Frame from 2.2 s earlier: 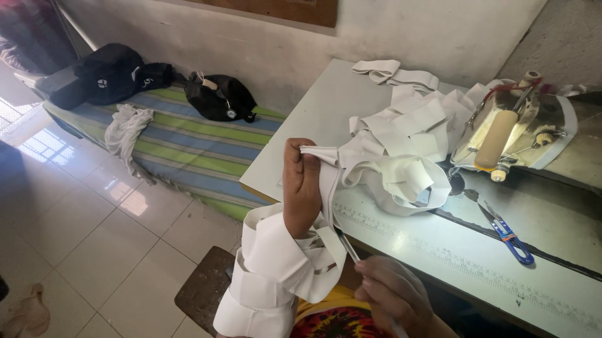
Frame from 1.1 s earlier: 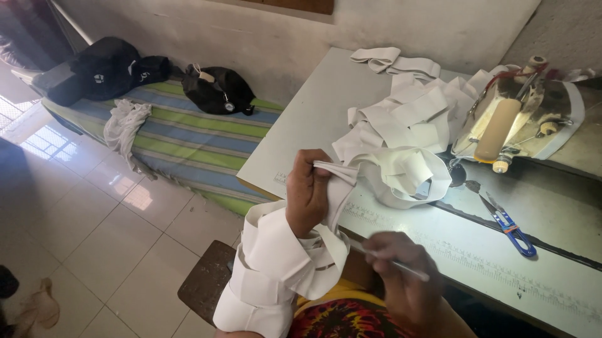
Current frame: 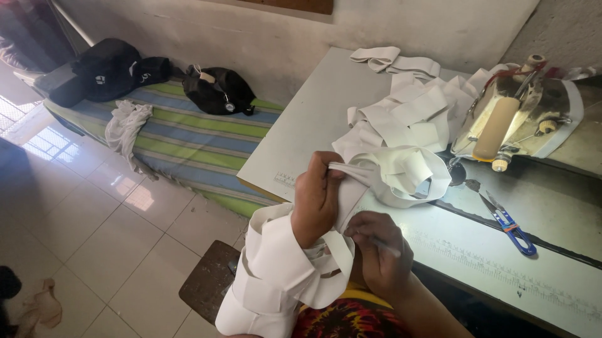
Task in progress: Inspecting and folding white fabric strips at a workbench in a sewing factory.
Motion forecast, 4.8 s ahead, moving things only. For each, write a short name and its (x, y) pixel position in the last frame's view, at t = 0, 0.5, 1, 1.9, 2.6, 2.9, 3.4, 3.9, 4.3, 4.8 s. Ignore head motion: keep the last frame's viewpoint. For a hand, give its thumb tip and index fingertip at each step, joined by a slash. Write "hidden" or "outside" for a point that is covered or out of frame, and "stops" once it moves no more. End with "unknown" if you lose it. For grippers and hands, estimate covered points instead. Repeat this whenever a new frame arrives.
pen with black tip: (378, 244) (386, 244) (422, 245) (386, 253) (352, 221) (409, 155) (313, 228) (361, 217) (407, 207) (389, 225)
white elastic fabric loop: (350, 194) (345, 198) (342, 186) (352, 213) (338, 255) (392, 31) (400, 45) stops
white elastic fabric loop: hidden hidden hidden hidden hidden hidden hidden (320, 221) (370, 218) (364, 233)
bunch of white fabric loops: (277, 272) (279, 270) (282, 269) (286, 273) (268, 270) (268, 267) (265, 264) (259, 262) (279, 277) (275, 274)
left hand: (334, 169)/(339, 167) (329, 173)/(335, 173) (333, 159)/(330, 149) (347, 178)/(345, 166) (307, 181)/(311, 173) (297, 168)/(300, 157) (300, 127)/(308, 119) (332, 163)/(338, 152) (367, 193)/(367, 170) (361, 186)/(362, 185)
right hand: (363, 233)/(362, 231) (377, 239)/(379, 238) (429, 250)/(432, 246) (373, 243)/(374, 238) (345, 231)/(335, 216) (387, 148)/(397, 126) (305, 241)/(316, 230) (337, 239)/(331, 230) (379, 208)/(371, 203) (361, 226)/(364, 213)

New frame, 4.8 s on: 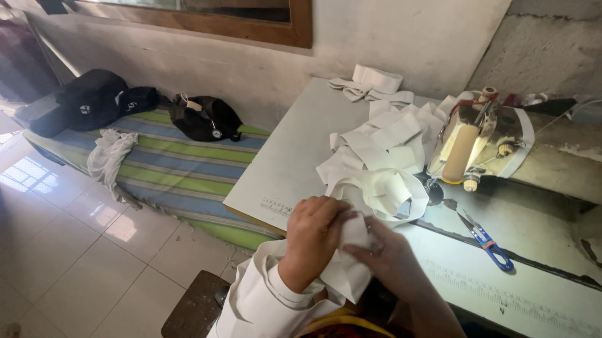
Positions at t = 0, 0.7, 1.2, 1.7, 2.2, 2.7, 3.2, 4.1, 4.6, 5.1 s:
pen with black tip: (374, 246) (435, 243) (442, 248) (501, 256) (418, 314) (407, 243) (333, 258) (342, 307) (344, 281) (357, 289)
white elastic fabric loop: (350, 255) (321, 202) (315, 213) (388, 224) (333, 242) (353, 246) (323, 217) (298, 208) (312, 218) (311, 223)
bunch of white fabric loops: (263, 302) (236, 295) (230, 297) (230, 302) (257, 296) (269, 308) (262, 307) (237, 307) (244, 310) (246, 308)
left hand: (344, 209)/(346, 208) (231, 178)/(236, 180) (220, 194)/(224, 194) (274, 207)/(277, 203) (320, 190)/(318, 179) (341, 224)/(344, 238) (304, 200)/(310, 214) (278, 178)/(286, 178) (295, 194)/(300, 193) (290, 200)/(299, 199)
right hand: (347, 248)/(349, 235) (398, 230)/(405, 232) (407, 231)/(406, 225) (480, 228)/(485, 237) (373, 295)/(362, 295) (364, 227)/(368, 220) (331, 243)/(337, 236) (330, 313)/(326, 292) (337, 281)/(334, 271) (349, 289)/(348, 279)

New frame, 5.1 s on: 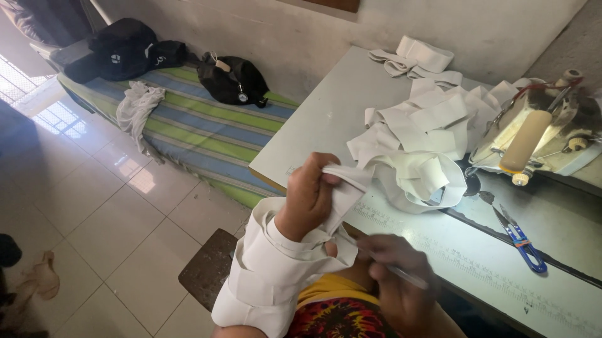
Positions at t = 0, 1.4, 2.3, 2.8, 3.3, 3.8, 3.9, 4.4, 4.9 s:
pen with black tip: (388, 267) (388, 259) (419, 247) (399, 253) (387, 250) (367, 222) (362, 217) (327, 230) (424, 205)
white elastic fabric loop: (344, 195) (349, 199) (341, 193) (353, 210) (347, 206) (341, 249) (344, 246) (475, 74) (475, 74)
bunch of white fabric loops: (271, 268) (277, 274) (280, 268) (288, 270) (290, 270) (277, 269) (271, 264) (264, 256) (262, 270)
left hand: (325, 170)/(335, 170) (332, 175)/(342, 176) (336, 158)/(339, 151) (354, 174)/(354, 165) (350, 170)/(353, 162) (336, 189)/(342, 183) (316, 172)/(321, 167) (320, 127)/(329, 119) (376, 195)/(380, 158)
right hand: (379, 266)/(379, 255) (383, 258)/(384, 248) (427, 268)/(411, 267) (384, 245)/(383, 236) (378, 254)/(383, 248) (357, 242)/(350, 218) (361, 229)/(351, 213) (310, 236)/(315, 228) (390, 202)/(391, 207)

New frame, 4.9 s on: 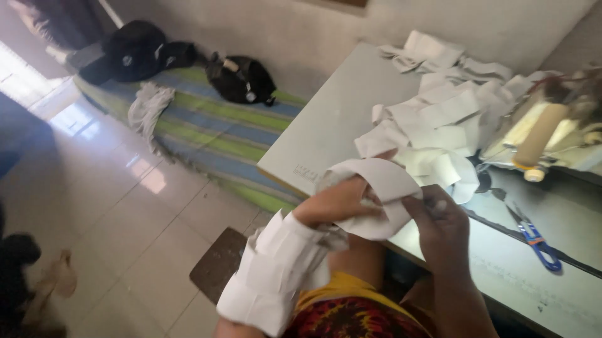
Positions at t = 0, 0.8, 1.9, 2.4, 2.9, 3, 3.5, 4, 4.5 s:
pen with black tip: (436, 205) hidden (411, 240) (465, 233) (429, 286) (422, 281) (446, 222) (438, 212) (369, 228)
white elastic fabric loop: (381, 188) (366, 207) (387, 229) (345, 185) (356, 203) (366, 206) (393, 225) (400, 228) (375, 193)
bunch of white fabric loops: (273, 270) (294, 262) (295, 270) (257, 254) (255, 255) (263, 256) (285, 270) (300, 275) (304, 277)
left hand: (387, 195)/(390, 157) (378, 163)/(408, 148) (382, 188)/(381, 192) (253, 131)/(261, 136) (304, 129)/(306, 129) (330, 144)/(333, 142) (384, 194)/(397, 196) (396, 199)/(401, 195) (361, 171)/(367, 181)
right hand: (401, 202)/(403, 207) (374, 231)/(381, 225) (381, 225)/(402, 233) (421, 229)/(424, 228) (401, 297)/(392, 263) (399, 273)/(391, 254) (409, 204)/(413, 206) (415, 202)/(419, 196) (368, 215)/(379, 200)

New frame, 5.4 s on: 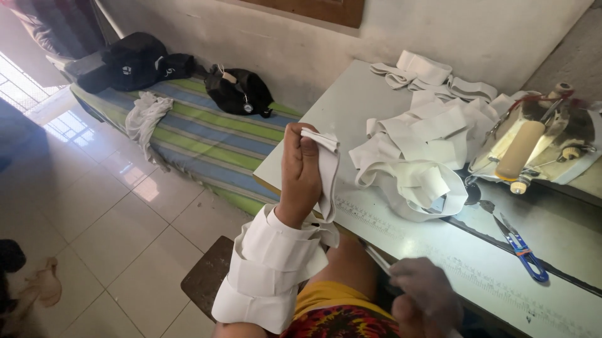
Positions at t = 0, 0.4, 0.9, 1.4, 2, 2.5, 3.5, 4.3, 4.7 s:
pen with black tip: (388, 269) (361, 283) (371, 255) (391, 277) (391, 283) (382, 259) (391, 249) (412, 249) (394, 253)
white elastic fabric loop: (326, 174) (336, 182) (347, 194) (333, 191) (331, 188) (351, 196) (350, 202) (345, 213) (353, 223)
bunch of white fabric loops: (268, 270) (268, 273) (272, 278) (272, 277) (273, 278) (275, 280) (278, 283) (289, 279) (291, 278)
left hand: (305, 135)/(316, 140) (318, 145)/(327, 148) (331, 165)/(338, 167) (316, 161)/(326, 164) (313, 158)/(325, 159) (343, 167)/(347, 170) (337, 176)/(344, 177) (345, 174)/(348, 167) (356, 184)/(356, 172)
right hand: (398, 297)/(397, 278) (343, 293)/(351, 274) (335, 260)/(358, 241) (391, 278)/(391, 271) (393, 301)/(404, 291) (366, 261)/(376, 252) (387, 243)/(388, 241) (408, 257)/(404, 245) (385, 240)/(378, 235)

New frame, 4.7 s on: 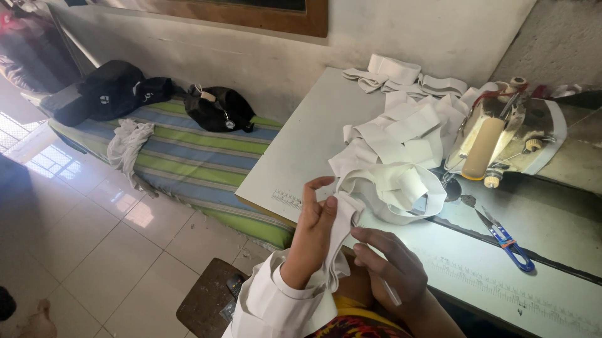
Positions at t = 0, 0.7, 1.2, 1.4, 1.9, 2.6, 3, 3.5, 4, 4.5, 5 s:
pen with black tip: (376, 265) (391, 229) (422, 173) (345, 227) (359, 220) (399, 227) (377, 247) (399, 222) (439, 222) (495, 236) hidden
white elastic fabric loop: (340, 233) (334, 239) (414, 76) (473, 66) (444, 82) stops
white elastic fabric loop: hidden hidden hidden hidden (313, 223) (358, 236) (357, 263) (316, 197) (325, 204) (371, 211) (332, 258)
bunch of white fabric loops: (277, 302) (275, 304) (259, 291) (252, 297) (249, 310) (256, 306) (259, 308) (230, 301) (231, 300) (238, 299) (249, 295)
left hand: (333, 197)/(333, 184) (334, 206)/(337, 198) (286, 193)/(291, 181) (289, 167)/(297, 155) (340, 188)/(343, 167) (340, 220)/(330, 216) (352, 221)/(353, 222) (218, 177)/(218, 179) (226, 186)/(222, 175) (261, 199)/(266, 195) (288, 178)/(303, 177)
right hand: (366, 252)/(358, 249) (384, 234)/(380, 224) (401, 160)/(424, 131) (321, 231)/(320, 215) (335, 227)/(334, 227) (367, 226)/(368, 230) (360, 234)/(365, 243) (402, 227)/(392, 214) (407, 217)/(418, 212) (472, 208)/(472, 214) unknown

